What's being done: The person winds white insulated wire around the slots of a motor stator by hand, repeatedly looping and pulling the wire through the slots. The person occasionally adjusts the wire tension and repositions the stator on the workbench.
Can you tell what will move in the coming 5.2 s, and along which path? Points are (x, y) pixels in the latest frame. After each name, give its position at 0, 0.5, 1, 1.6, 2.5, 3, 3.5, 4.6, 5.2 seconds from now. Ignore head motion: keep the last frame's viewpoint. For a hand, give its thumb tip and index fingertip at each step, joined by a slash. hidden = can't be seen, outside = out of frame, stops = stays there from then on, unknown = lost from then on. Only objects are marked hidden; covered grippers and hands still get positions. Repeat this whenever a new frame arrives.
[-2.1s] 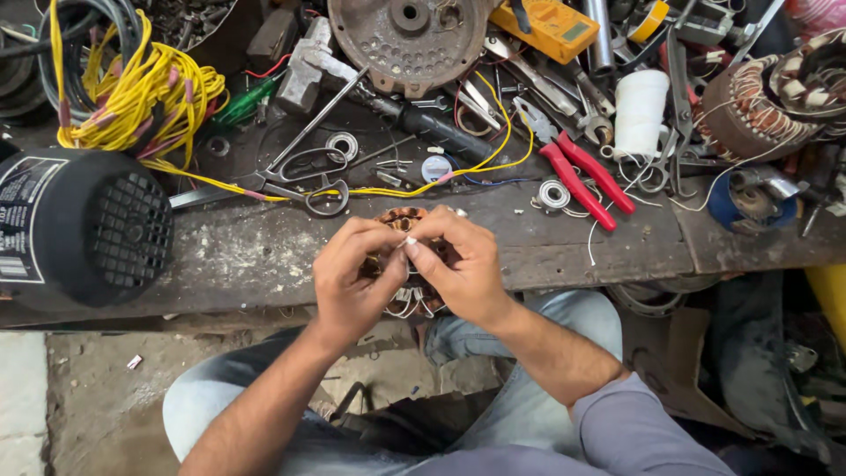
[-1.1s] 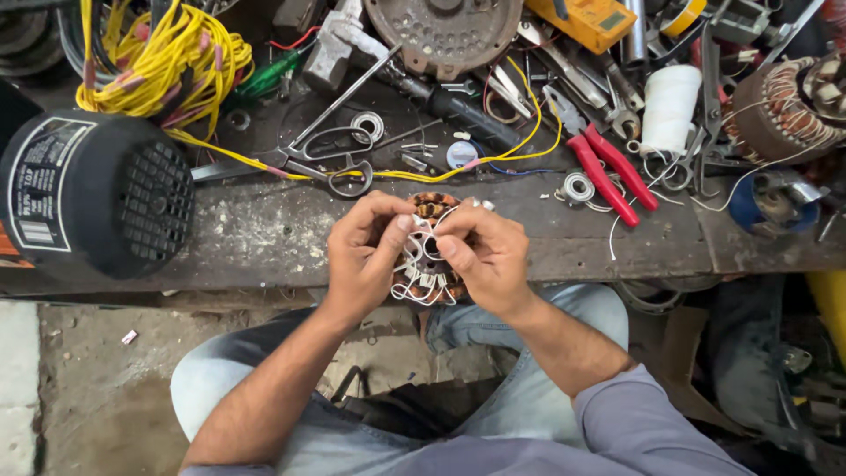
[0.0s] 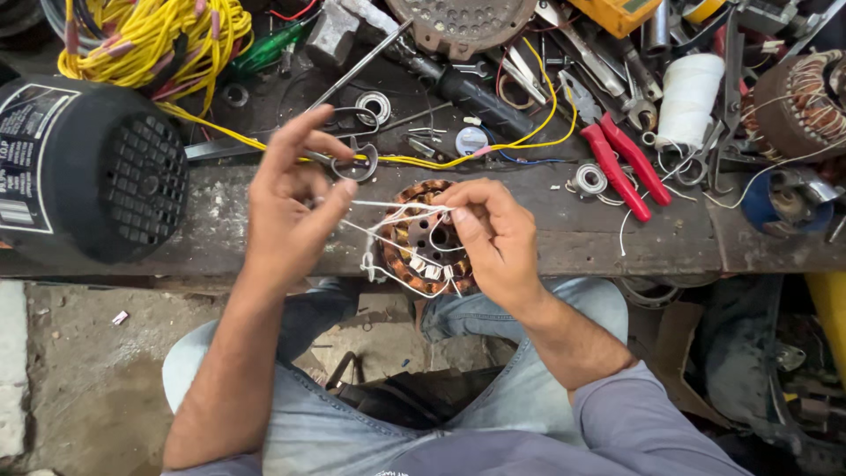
white binding string: (397, 212) (422, 229) (430, 223) (418, 219) (430, 227) (433, 227) (426, 230) (417, 230) (420, 234)
left hand: (353, 188)/(326, 115) (426, 236)/(418, 201) (423, 224)/(419, 212) (402, 210)/(411, 204) (426, 231)/(428, 214) (426, 225)/(420, 219) (421, 229)/(410, 224) stops
right hand: (458, 210)/(452, 204) (439, 229)/(437, 220) (438, 225)/(439, 215) (439, 223)/(443, 213) (438, 224)/(438, 216) (439, 224)/(440, 213) (429, 219)/(429, 207) (431, 218)/(432, 210) (428, 224)/(432, 220)

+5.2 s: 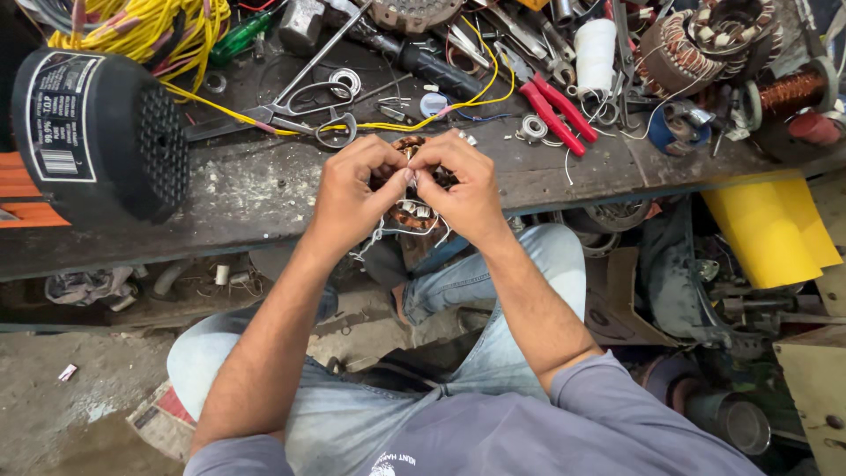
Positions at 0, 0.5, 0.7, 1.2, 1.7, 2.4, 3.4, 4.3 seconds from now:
right hand: (416, 171)/(419, 164) (411, 170)/(416, 165) (413, 175)/(418, 171) (418, 168)/(424, 167) (420, 170)/(417, 160) (423, 174)/(424, 164) (430, 168)/(435, 155) (424, 170)/(427, 163)

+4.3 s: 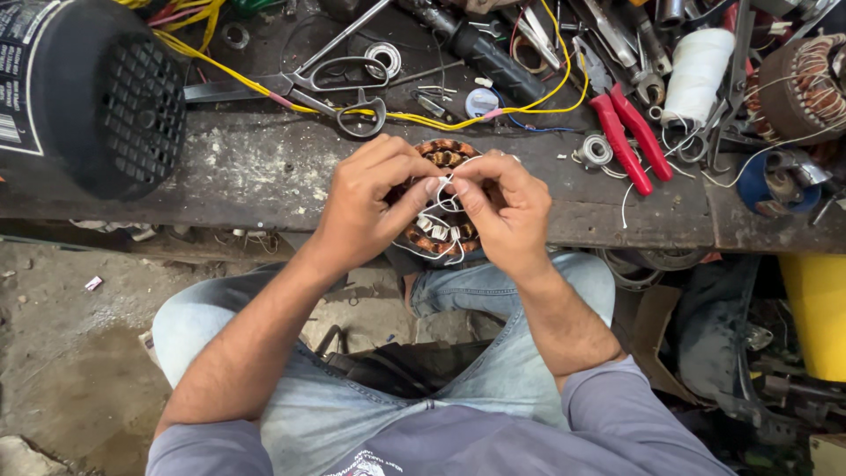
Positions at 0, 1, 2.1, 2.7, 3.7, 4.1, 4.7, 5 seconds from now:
left hand: (436, 185)/(434, 175) (436, 194)/(433, 179) (433, 198)/(430, 183) (439, 208)/(438, 195) (433, 200)/(429, 186) (435, 202)/(427, 189) (429, 197)/(424, 185) (421, 187)/(412, 180)
right hand: (457, 181)/(462, 174) (449, 191)/(453, 184) (445, 193)/(451, 186) (454, 197)/(459, 189) (449, 200)/(451, 189) (442, 202)/(449, 186) (456, 194)/(459, 192) (465, 191)/(466, 190)

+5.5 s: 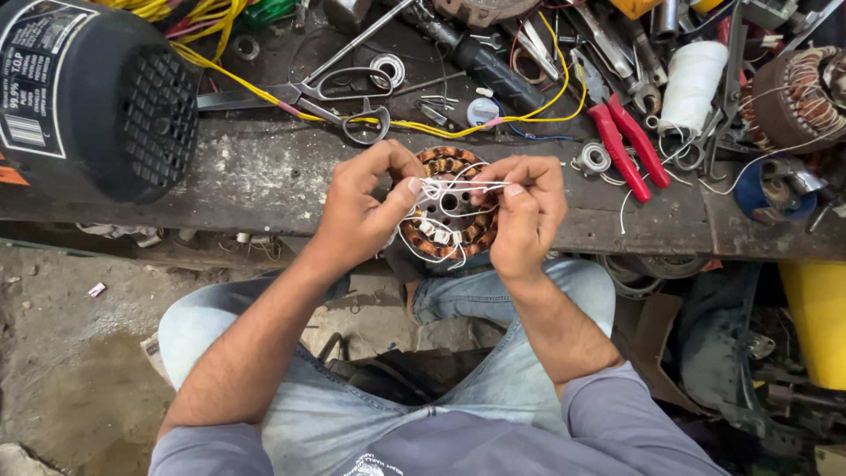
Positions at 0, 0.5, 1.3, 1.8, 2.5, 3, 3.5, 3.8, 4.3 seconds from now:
white binding string: (449, 188) (430, 190) (374, 316) (380, 275) (428, 272) (457, 293) (381, 281) (354, 284) (383, 307)
left hand: (413, 182)/(410, 180) (405, 165)/(394, 145) (360, 320)/(362, 309) (328, 255)/(322, 241) (386, 234)/(383, 225) (420, 297)/(420, 300) (210, 255)/(203, 251) (174, 270)/(155, 264) (236, 312)/(207, 295)
right hand: (510, 186)/(510, 179) (472, 188)/(482, 182) (447, 332)/(453, 322) (452, 309)/(451, 302) (453, 293)/(440, 296) (562, 269)/(540, 281) (631, 293)/(609, 294) (624, 256)/(607, 263) (709, 264)/(697, 270)

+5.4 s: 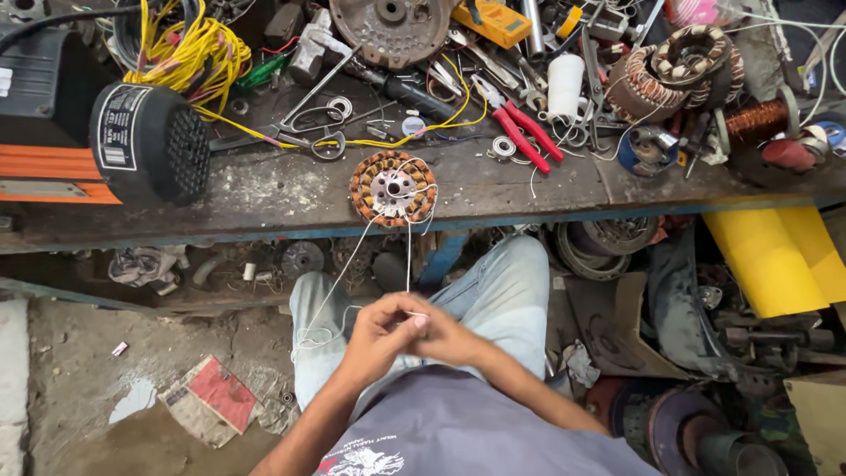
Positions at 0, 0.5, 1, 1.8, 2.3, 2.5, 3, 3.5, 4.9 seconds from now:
white binding string: (404, 307) (404, 259) (586, 257) (461, 295) (462, 294) (463, 294) (438, 263) (446, 258) (430, 264)
left hand: (423, 316)/(426, 313) (254, 230)/(254, 230) (186, 239)/(187, 242) (528, 363)/(528, 350) (385, 306)/(385, 304) (391, 293)/(388, 293) (431, 259)/(443, 257) (426, 261)/(433, 262) (427, 259)/(433, 244)
right hand: (405, 344)/(393, 310) (602, 264)/(601, 264) (738, 281)/(755, 292) (512, 317)/(516, 321) (696, 243)/(692, 262) (672, 245)/(670, 262) (468, 278)/(465, 246) (491, 252)/(489, 274) (435, 265)/(437, 262)

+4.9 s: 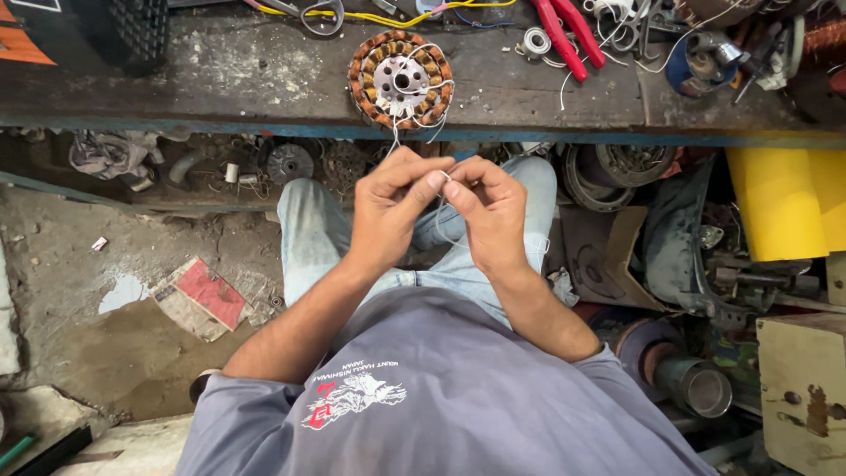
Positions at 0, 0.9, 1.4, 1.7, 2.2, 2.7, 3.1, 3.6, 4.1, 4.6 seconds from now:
white binding string: (443, 185) (431, 185) (419, 180) (441, 217) (439, 220) (434, 220) (431, 191) (430, 182) (425, 178) (426, 175)
left hand: (441, 179)/(450, 161) (426, 190)/(423, 180) (424, 196)/(415, 191) (419, 207)/(415, 203) (421, 215)/(417, 211) (442, 229)/(438, 220) (441, 224)/(434, 215) (433, 219)/(429, 213) (432, 224)/(423, 220) (424, 223)/(419, 217)
right hand: (448, 187)/(451, 184) (438, 190)/(440, 185) (432, 201)/(435, 193) (538, 242)/(511, 241) (702, 179)/(665, 180) (474, 248)/(474, 246) (440, 224)/(444, 217) (433, 218)/(437, 211) (438, 222)/(443, 216) (430, 224)/(440, 220)

